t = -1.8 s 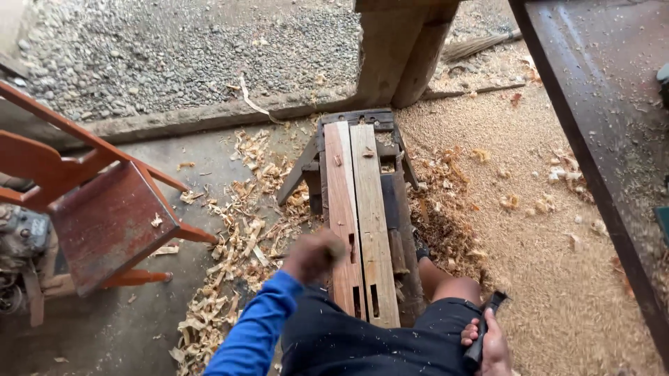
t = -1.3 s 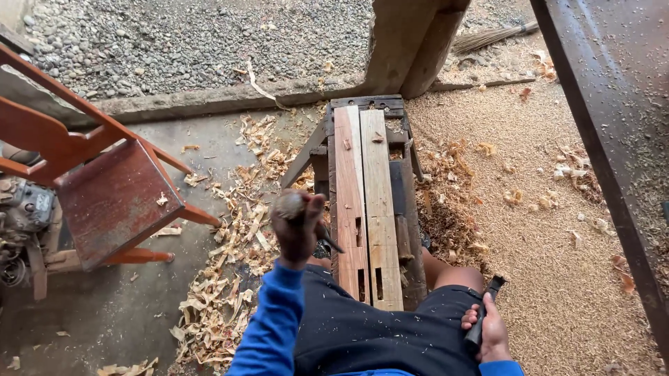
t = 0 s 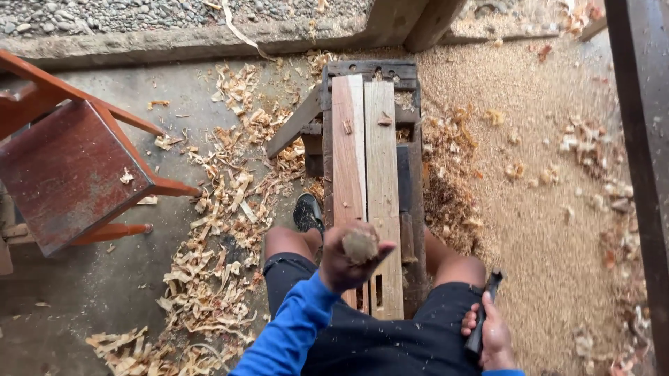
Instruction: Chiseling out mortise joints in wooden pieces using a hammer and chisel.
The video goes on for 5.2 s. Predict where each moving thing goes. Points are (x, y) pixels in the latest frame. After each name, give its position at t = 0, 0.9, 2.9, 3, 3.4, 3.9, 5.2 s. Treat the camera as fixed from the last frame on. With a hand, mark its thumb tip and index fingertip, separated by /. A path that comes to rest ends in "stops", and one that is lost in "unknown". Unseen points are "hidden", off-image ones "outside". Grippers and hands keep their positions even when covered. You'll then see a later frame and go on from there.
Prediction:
claw hammer: (483, 313) (477, 313) hidden (463, 321) (511, 272) (464, 267) (462, 290)
narrow chisel with dark handle: (358, 251) outside outside outside outside (363, 286) (394, 211)
left hand: (391, 246)/(369, 233) (392, 253)/(377, 244) (376, 241)/(366, 241) (377, 241)/(367, 242) (389, 246)/(379, 240) (396, 194)/(389, 185) (357, 201)/(375, 203)

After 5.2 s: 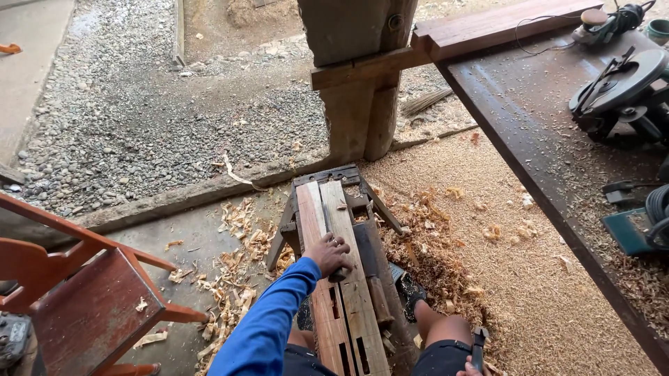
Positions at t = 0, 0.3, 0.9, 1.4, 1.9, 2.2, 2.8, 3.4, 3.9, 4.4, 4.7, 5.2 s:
claw hammer: (478, 352) (478, 345) (481, 361) (479, 360) (475, 359) (479, 362) (475, 364) (459, 281) (342, 260) (367, 276) (415, 316) (419, 329)
narrow chisel with dark handle: (333, 251) (346, 237) (320, 227) stops
wide chisel with thick wooden handle: (378, 297) (378, 297) (386, 286) (367, 239) (320, 250) (332, 245) (346, 230) (345, 256) (327, 260) (332, 262) (328, 233) (340, 262)
left hand: (336, 270)/(353, 269) (350, 263)/(365, 252) (393, 307)/(396, 297) (371, 243)/(374, 230) (340, 251)/(333, 241) (354, 247)/(349, 239) (364, 234)/(359, 224) (363, 261)/(358, 246) (340, 255)/(340, 256) (349, 257)/(346, 250) (342, 229)/(340, 223) (358, 266)/(354, 258)
right hand: (470, 351)/(471, 345) (470, 353)/(470, 348) (476, 357)/(472, 351) (476, 351)/(472, 345) (472, 347)/(467, 342) (474, 348)/(468, 345) (471, 351)/(466, 347) (446, 301)/(453, 268) (347, 282)/(356, 267) (364, 297)/(376, 289) (405, 329)/(407, 333) (413, 342)/(410, 345)

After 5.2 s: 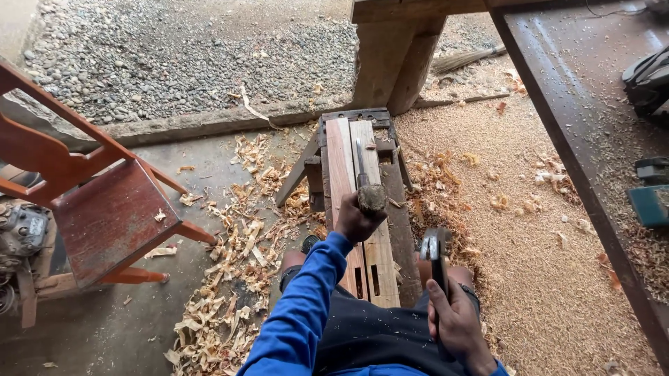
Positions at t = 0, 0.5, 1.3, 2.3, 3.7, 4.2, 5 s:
claw hammer: (438, 274) (441, 243) (381, 218) (466, 258) (408, 185) (392, 205) (455, 286)
wide chisel with thick wooden handle: (369, 204) (371, 210) (351, 219) (375, 197) (372, 187) (354, 199) (338, 187)
left hand: (387, 209)/(383, 202) (390, 216)/(384, 203) (377, 215)/(371, 205) (393, 202)/(388, 192) (389, 194)/(385, 182) (376, 202)/(373, 187) (358, 178)/(349, 170)
right hand: (432, 283)/(426, 287) (433, 252)/(427, 257) (389, 234)/(400, 216) (460, 270)/(450, 282) (415, 203)/(415, 203) (393, 222)/(406, 217) (454, 291)/(443, 306)

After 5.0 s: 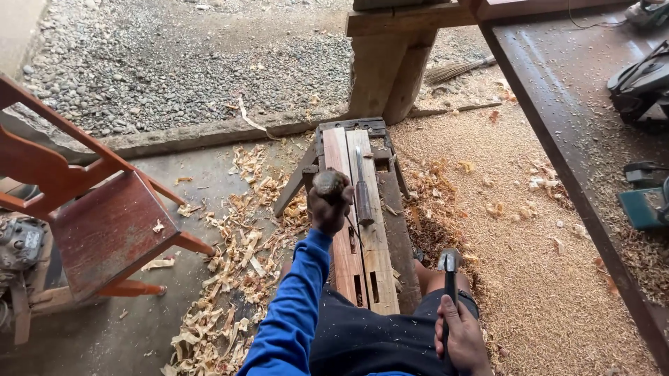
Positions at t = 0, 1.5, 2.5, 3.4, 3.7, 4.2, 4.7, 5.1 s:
claw hammer: (450, 292) (401, 189) (483, 170) (431, 242) (460, 287) (440, 275) (473, 189) (401, 193)
wide chisel with thick wooden handle: (332, 195) (344, 205) (353, 200) (315, 213) (322, 245) (331, 225) (354, 205) (360, 208)
left hand: (352, 186)/(344, 179) (361, 200)/(356, 198) (371, 198)/(364, 190) (328, 201)/(328, 201) (348, 234)/(347, 234) (352, 219)/(344, 216) (371, 204)/(366, 197) (377, 209)/(371, 201)
right hand: (448, 298)/(439, 313) (388, 228)/(396, 212) (409, 196)/(412, 183) (425, 260)/(426, 270) (455, 300)/(446, 311) (438, 288)/(431, 300) (460, 231)/(447, 223) (407, 218)/(414, 215)

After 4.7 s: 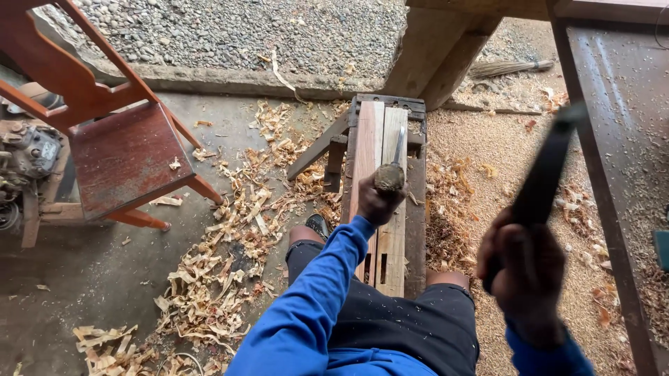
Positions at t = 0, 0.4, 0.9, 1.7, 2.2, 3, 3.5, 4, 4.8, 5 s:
claw hammer: (538, 193) (448, 182) (440, 215) (488, 337) (476, 329) (440, 285) (424, 290) (517, 83) (443, 67) (416, 116)
narrow chisel with dark handle: (398, 151) (398, 151) (398, 151) (398, 151) (413, 169) (345, 180) (383, 138) (385, 126) stops
wide chisel with thick wooden handle: (388, 185) (392, 189) (361, 191) (415, 261) stops
left hand: (405, 188)/(401, 179) (410, 194)/(404, 184) (360, 182)/(369, 176) (415, 280)/(429, 274) (401, 201)/(384, 183) (327, 155)/(329, 142) (401, 165)/(387, 157) (399, 155)/(390, 149) (400, 164)/(391, 163) (401, 163)/(391, 162)
right hand: (516, 234)/(496, 223) (449, 209)/(456, 207) (436, 238)/(451, 247) (471, 330)/(468, 346) (464, 323)/(466, 325) (429, 294)/(431, 285) (414, 287)/(412, 280) (471, 112)/(466, 108) (437, 81)/(442, 86) (401, 138)/(416, 143)

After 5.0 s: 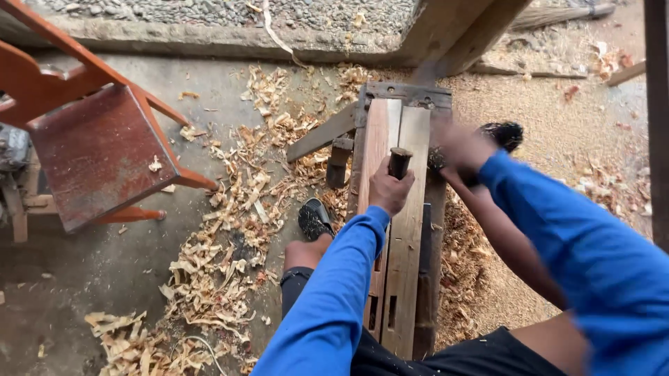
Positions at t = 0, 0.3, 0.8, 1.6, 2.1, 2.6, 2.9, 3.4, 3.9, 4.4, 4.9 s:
claw hammer: (439, 120) (506, 69) (478, 84) (470, 301) (455, 300) (406, 191) (467, 77) (436, 152) (411, 212) (463, 315) (446, 311)
narrow chisel with dark handle: (397, 170) (397, 184) (400, 184) (357, 225) (366, 213) (371, 189) (381, 183) (384, 184) (388, 219) (333, 287) (349, 236)
left hand: (412, 176)/(401, 170) (412, 186)/(400, 181) (413, 186)/(404, 181) (386, 223)/(374, 227) (392, 216)/(382, 209) (392, 195)/(377, 184) (401, 188)/(390, 188) (406, 194)/(393, 194) (411, 229)/(402, 220) (371, 316)/(375, 287) (385, 247)/(372, 243)
right hand: (416, 152)/(435, 154) (463, 98)/(467, 102) (433, 99)/(439, 114) (463, 289)/(453, 299) (450, 287)/(443, 293) (394, 201)/(408, 193) (434, 119)/(445, 111) (411, 174)/(420, 174) (408, 213)/(421, 220) (458, 305)/(452, 315) (442, 299)/(433, 311)

